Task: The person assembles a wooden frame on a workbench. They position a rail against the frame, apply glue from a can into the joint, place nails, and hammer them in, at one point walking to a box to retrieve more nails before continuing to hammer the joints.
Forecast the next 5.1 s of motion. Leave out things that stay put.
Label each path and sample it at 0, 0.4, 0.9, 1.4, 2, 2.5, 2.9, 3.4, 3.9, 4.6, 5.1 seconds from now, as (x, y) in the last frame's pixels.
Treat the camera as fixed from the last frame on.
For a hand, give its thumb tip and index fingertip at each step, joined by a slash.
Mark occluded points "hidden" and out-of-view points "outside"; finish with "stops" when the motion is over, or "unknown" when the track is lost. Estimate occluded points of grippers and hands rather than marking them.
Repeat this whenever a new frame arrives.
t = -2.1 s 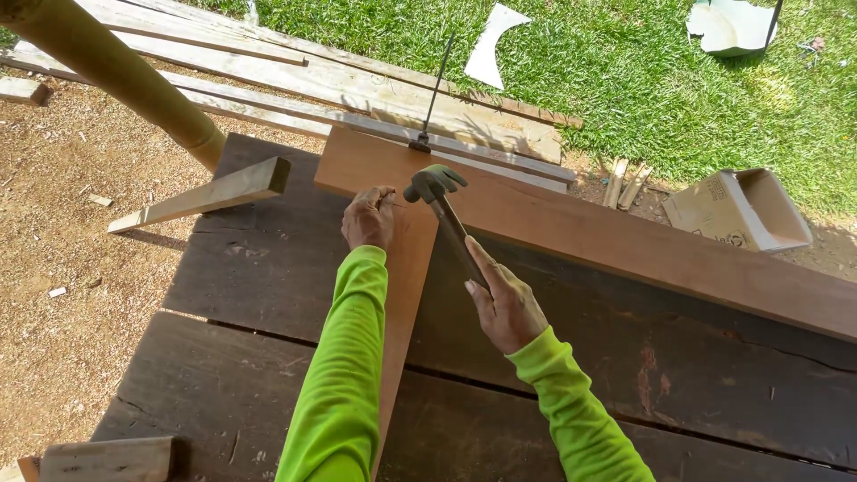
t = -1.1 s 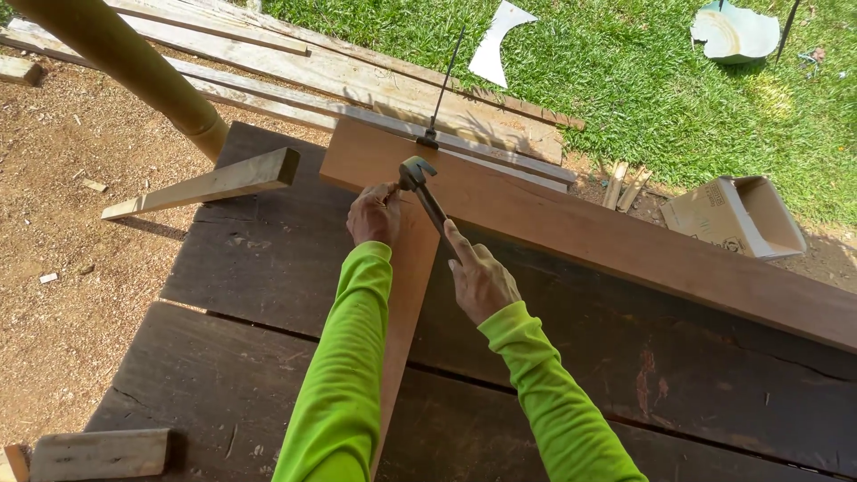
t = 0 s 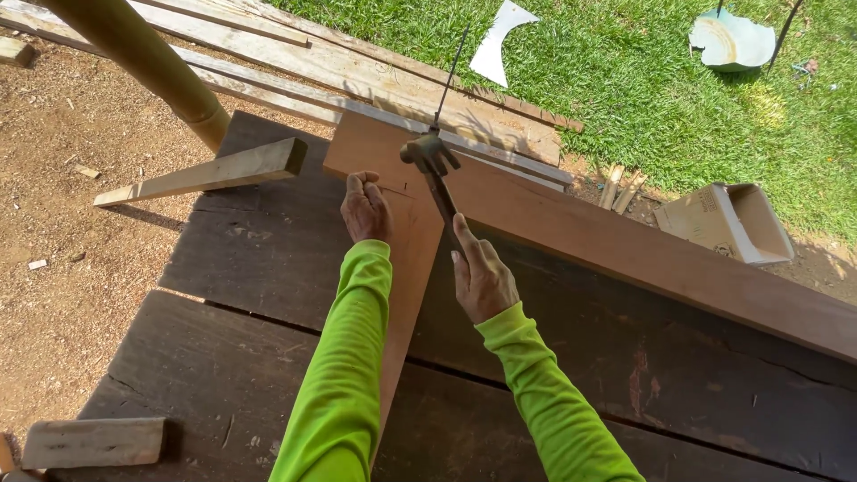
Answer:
claw hammer: (443, 201) (437, 209) (437, 205) (440, 204) (436, 198) (495, 333) (493, 390) (509, 460) (509, 460) (509, 460) (499, 384)
small steel nail: hidden hidden hidden hidden hidden hidden hidden hidden (480, 359) (459, 287) (441, 199)
few loose nails: hidden hidden hidden hidden hidden hidden (419, 308) (459, 367) (461, 367) hidden hidden
left hand: (365, 182)/(370, 178) (360, 183)/(366, 177) (360, 184)/(366, 176) (359, 185)/(364, 176) (359, 183)/(365, 175) (351, 190)/(357, 180) (397, 294)/(421, 273) (436, 346)/(474, 331) (446, 350)/(473, 345) (460, 288)/(461, 289) (442, 203)/(438, 198)
right hand: (457, 253)/(464, 210) (453, 257)/(458, 214) (451, 257)/(455, 214) (453, 256)/(461, 214) (449, 256)/(455, 213) (489, 366)/(502, 333) (495, 403)/(505, 390) (474, 383)/(481, 375) (486, 375)/(489, 371) (495, 351)/(500, 344) (483, 421)/(489, 414)

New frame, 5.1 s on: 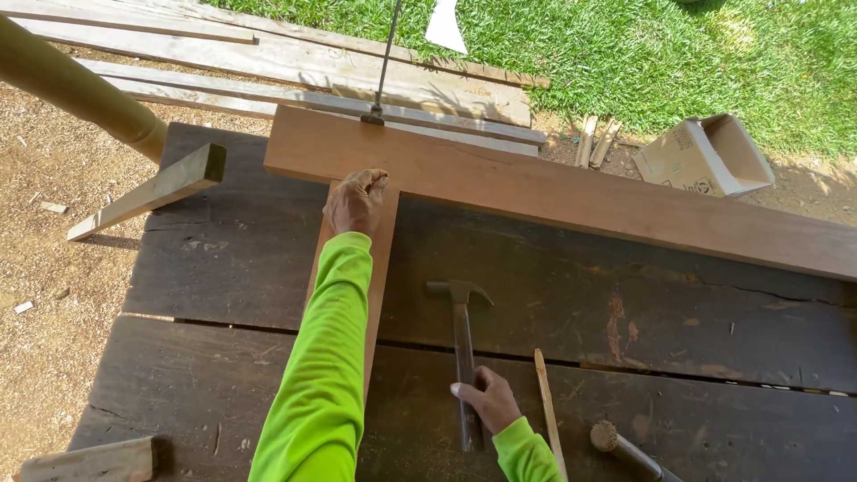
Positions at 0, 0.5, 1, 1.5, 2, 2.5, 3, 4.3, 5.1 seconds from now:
claw hammer: (463, 348) (463, 280) (423, 212) (423, 205) (424, 205) (425, 194) (435, 209) (423, 216) (475, 354)
left hand: (385, 179)/(381, 175) (386, 178)/(382, 173) (383, 179)/(379, 175) (382, 178)/(379, 174) (382, 178)/(380, 173) (354, 175)/(357, 164) (343, 175)/(350, 165) (347, 169)/(351, 167) (318, 188)/(335, 183)
right hand: (459, 386)/(467, 379) (465, 330)/(469, 340) (438, 263)/(454, 260) (435, 253)/(455, 259) (438, 253)/(458, 259) (438, 247)/(456, 250) (435, 258)/(451, 262) (433, 257)/(452, 259) (471, 382)/(469, 401)

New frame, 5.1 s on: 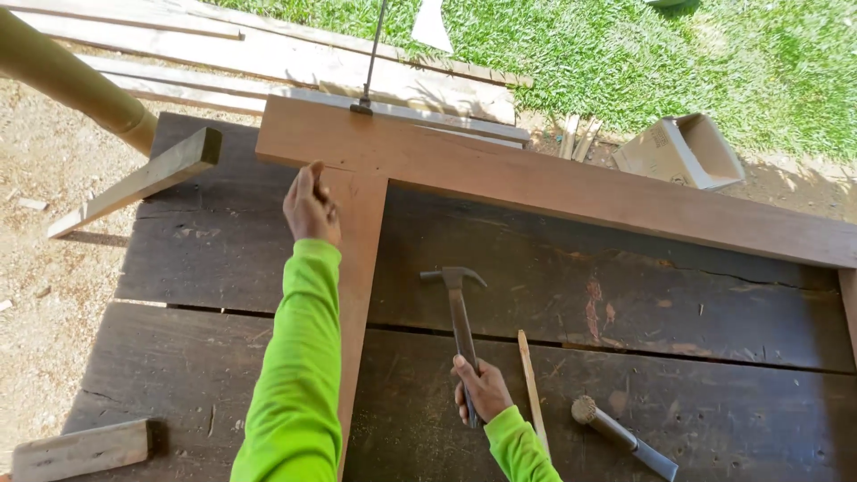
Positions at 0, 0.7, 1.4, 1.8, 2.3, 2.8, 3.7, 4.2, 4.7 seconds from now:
few loose nails: hidden (408, 408) outside outside outside outside hidden hidden hidden
left hand: (312, 172)/(327, 167) (384, 408)/(410, 398) outside outside outside outside outside outside outside
right hand: (458, 355)/(456, 374) outside outside outside outside outside outside outside/(803, 481) outside

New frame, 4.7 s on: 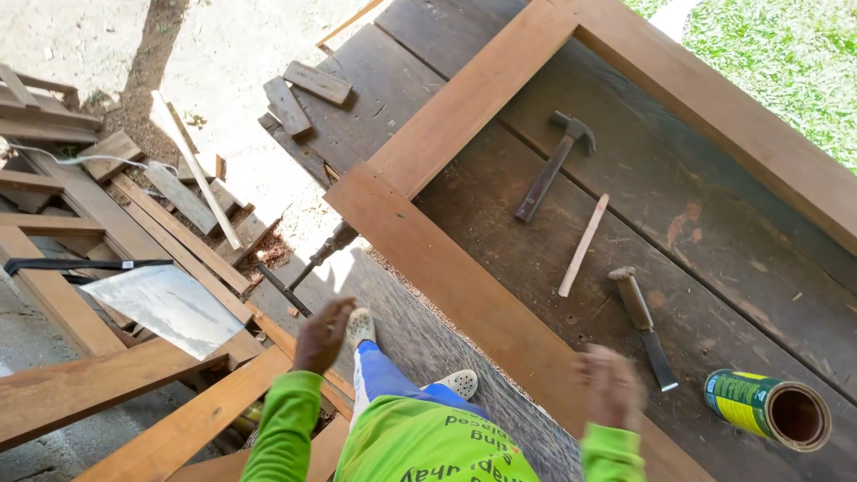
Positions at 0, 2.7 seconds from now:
left hand: (348, 308)/(354, 299) outside

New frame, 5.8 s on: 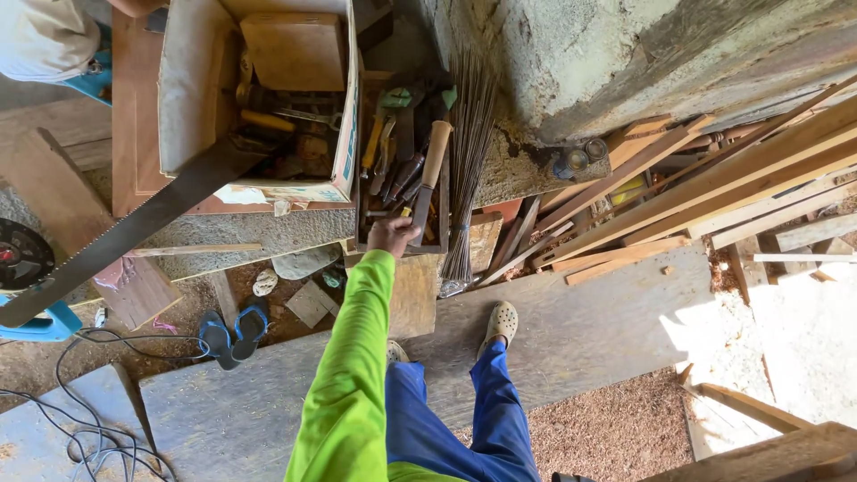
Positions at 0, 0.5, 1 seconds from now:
left hand: (417, 229)/(412, 222) (412, 232)/(411, 221) (344, 342)/(346, 344)

